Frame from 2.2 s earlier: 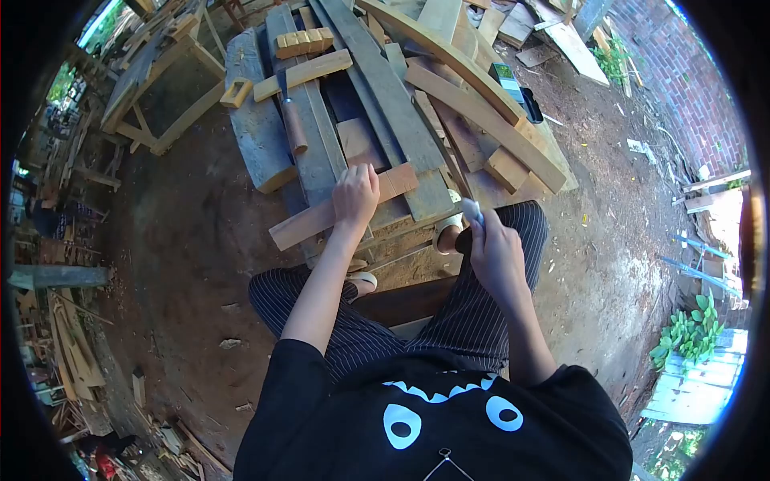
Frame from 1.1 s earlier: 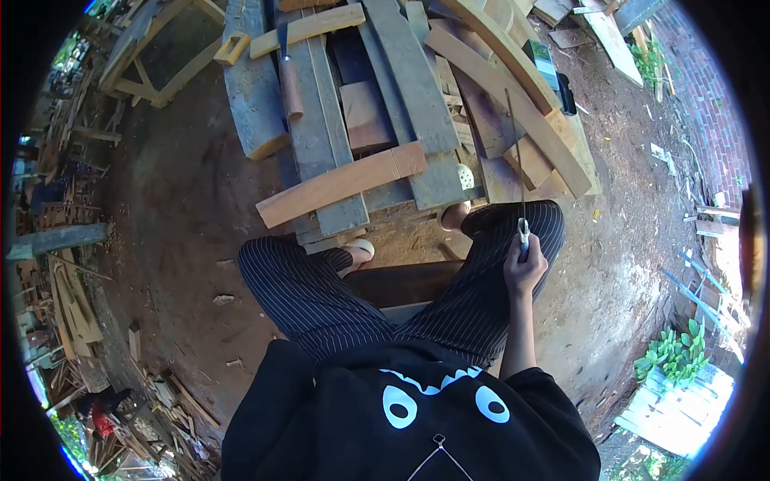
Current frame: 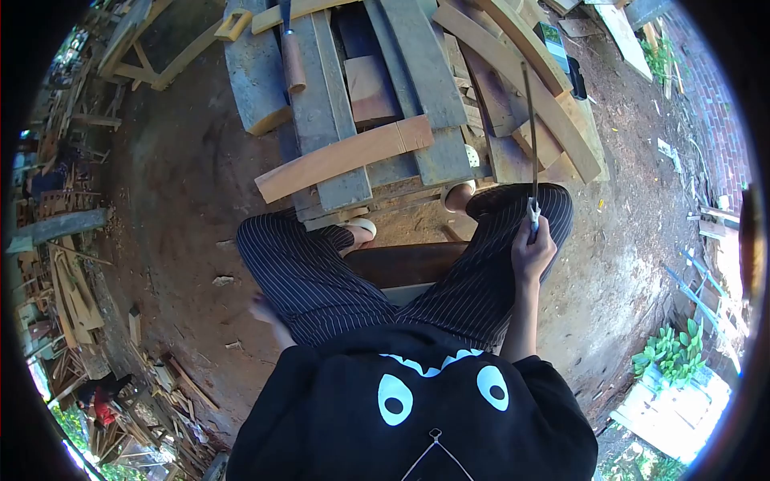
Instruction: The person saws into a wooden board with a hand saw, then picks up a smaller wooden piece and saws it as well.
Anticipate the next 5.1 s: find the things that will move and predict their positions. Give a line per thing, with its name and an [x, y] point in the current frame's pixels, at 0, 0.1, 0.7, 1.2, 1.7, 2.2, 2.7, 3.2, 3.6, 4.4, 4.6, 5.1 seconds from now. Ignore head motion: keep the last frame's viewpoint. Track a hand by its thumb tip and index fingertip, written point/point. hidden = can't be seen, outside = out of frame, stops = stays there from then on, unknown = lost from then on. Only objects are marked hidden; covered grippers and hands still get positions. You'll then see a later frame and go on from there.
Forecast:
hand saw with cloth-wrapped handle: [533, 154] [538, 155] [418, 170] [412, 169] [417, 161] [423, 174] [427, 189] [434, 203] [437, 208] [429, 180] [423, 183] [432, 184]
curved wooden board with cut marks: [344, 156] [344, 156] [343, 159] [345, 159] [346, 159] [347, 173] [351, 176] [356, 185] [357, 185] [344, 161] stops
left hand: [250, 289]/[253, 294] [215, 263]/[215, 262] [378, 124]/[371, 138] [380, 119]/[374, 139] [379, 119]/[375, 141] [395, 156]/[379, 157] [384, 163]/[383, 164] [386, 163]/[384, 161] [387, 162]/[381, 156] [387, 124]/[376, 134] [384, 125]/[377, 139] [383, 126]/[377, 141]
right hand: [528, 217]/[530, 220] [522, 217]/[522, 220] [440, 233]/[445, 226] [421, 231]/[431, 235] [442, 225]/[451, 229] [453, 241]/[463, 244] [448, 255]/[460, 259] [459, 271]/[466, 271] [456, 274]/[463, 275] [448, 242]/[456, 242] stops

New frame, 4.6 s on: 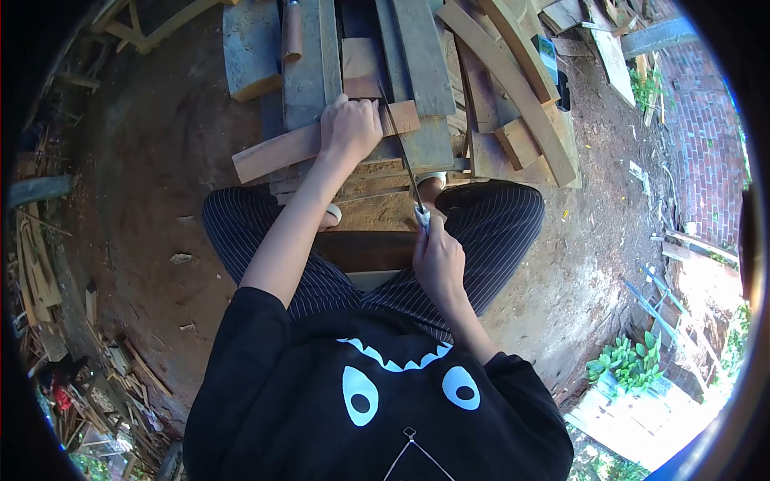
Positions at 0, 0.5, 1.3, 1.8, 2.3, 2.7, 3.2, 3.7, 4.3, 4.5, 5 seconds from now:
hand saw with cloth-wrapped handle: [407, 165] [414, 168] [405, 165] [398, 146] [399, 155] [397, 146] [401, 157] stops
right hand: [421, 226]/[429, 228] [421, 229]/[428, 230] [417, 221]/[425, 226] [408, 197]/[417, 202] [407, 205]/[416, 213] [402, 198]/[412, 203] [406, 211]/[414, 213] [405, 218]/[414, 223] [410, 225]/[416, 231] stops

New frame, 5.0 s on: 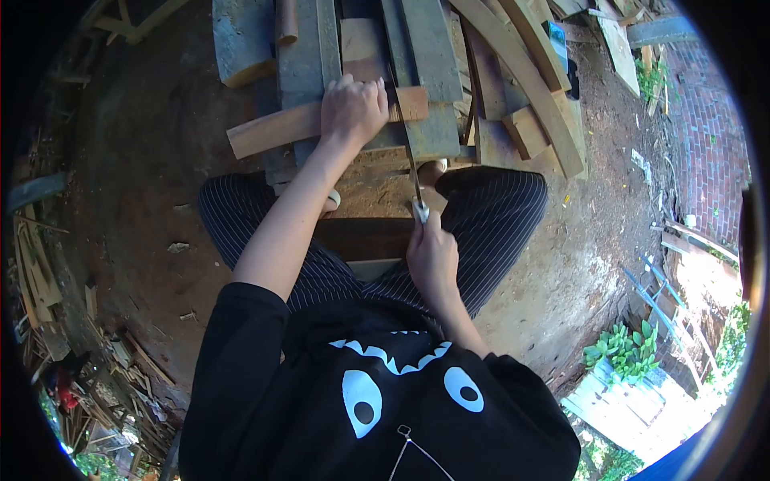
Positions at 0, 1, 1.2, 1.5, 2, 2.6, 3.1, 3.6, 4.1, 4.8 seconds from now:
hand saw with cloth-wrapped handle: [408, 150] [406, 154] [402, 131] [407, 152] [399, 125] [407, 158] [399, 119] [408, 166] [401, 119] [415, 166]
right hand: [415, 221]/[424, 224] [408, 213]/[418, 215] [405, 186]/[414, 190] [411, 203]/[418, 208] [403, 179]/[413, 178] [409, 214]/[417, 216] [403, 173]/[409, 175] [413, 221]/[420, 215] [405, 175]/[413, 179] [424, 230]/[430, 231]

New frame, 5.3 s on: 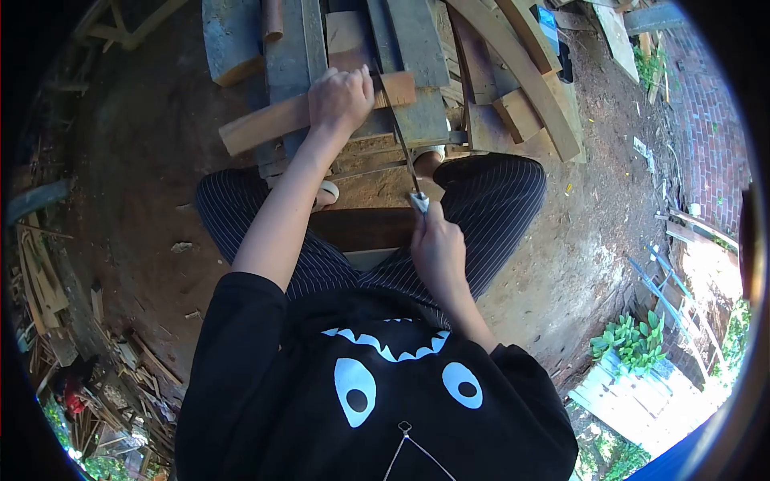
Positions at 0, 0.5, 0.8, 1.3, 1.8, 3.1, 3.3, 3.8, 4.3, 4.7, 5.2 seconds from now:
hand saw with cloth-wrapped handle: [403, 147] [382, 91] [391, 113] [383, 90] [392, 96] [417, 98] [418, 93] [483, 70] [452, 61] [449, 65] [413, 132]
curved wooden board with cut marks: [316, 108] [315, 108] [315, 107] [315, 107] [322, 107] [331, 100] [312, 78] [287, 99] [320, 179] [311, 176] [318, 126]
left hand: [368, 69]/[356, 89] [367, 69]/[357, 87] [369, 69]/[358, 89] [369, 72]/[357, 89] [376, 81]/[365, 95] [395, 83]/[379, 91] [398, 81]/[376, 85] [389, 58]/[362, 81] [380, 125]/[359, 150] [374, 126]/[357, 150] [374, 86]/[364, 99]
right hand: [417, 213]/[428, 221] [391, 141]/[399, 145] [401, 166]/[407, 166] [389, 142]/[398, 146] [397, 149]/[406, 159] [426, 163]/[432, 178] [419, 157]/[415, 171] [444, 136]/[438, 144] [426, 142]/[413, 146] [423, 133]/[407, 142] [416, 193]/[420, 201]

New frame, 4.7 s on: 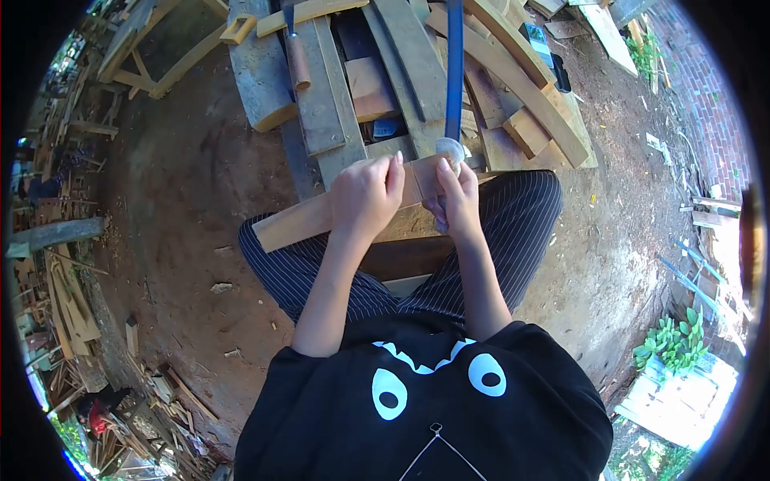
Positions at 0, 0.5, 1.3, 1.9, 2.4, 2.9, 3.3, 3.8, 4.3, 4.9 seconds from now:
hand saw with cloth-wrapped handle: [455, 96] [435, 160] [449, 170] [449, 70] [409, 55] [420, 54] [407, 137] [383, 164] stops
curved wooden board with cut marks: [351, 203] [351, 163] [366, 173] [411, 143] [415, 117] [414, 114] [415, 123] stops
left hand: [400, 155]/[389, 178] [396, 123]/[388, 135] [403, 156]/[386, 130] [398, 130]/[394, 138] [358, 160]/[337, 132] [363, 154]/[345, 127] [355, 155]/[340, 126] [356, 156]/[339, 128] [355, 154]/[339, 129] [330, 122]/[304, 110]
right hand: [442, 158]/[430, 168] [444, 214]/[448, 221] [444, 227]/[449, 227] [457, 146]/[473, 129] [437, 105]/[449, 89] [438, 93]/[452, 89] [424, 198]/[432, 206] [402, 218]/[410, 219] stops

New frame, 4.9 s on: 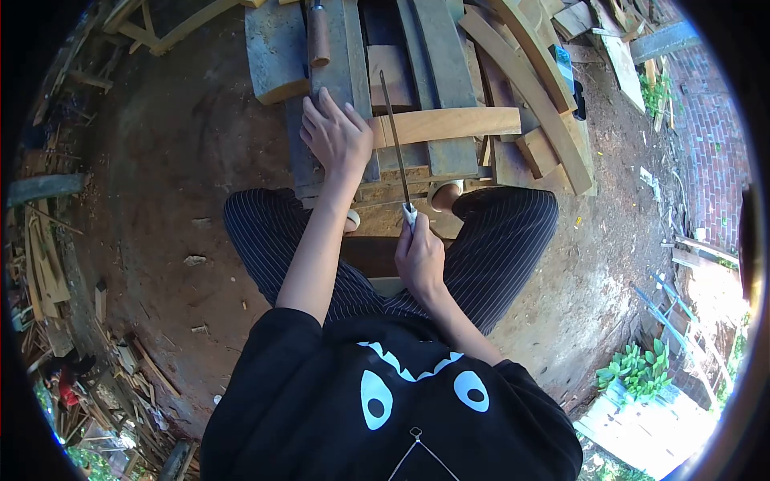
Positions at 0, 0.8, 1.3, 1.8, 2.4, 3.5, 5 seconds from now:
hand saw with cloth-wrapped handle: [399, 161] [394, 167] [397, 173] [389, 160] [388, 142] [384, 130] [393, 177]
right hand: [406, 224]/[411, 226] [403, 227]/[411, 231] [405, 234]/[413, 238] [393, 217]/[405, 219] [397, 194]/[406, 196] [392, 186]/[403, 188] [398, 231]/[408, 226]

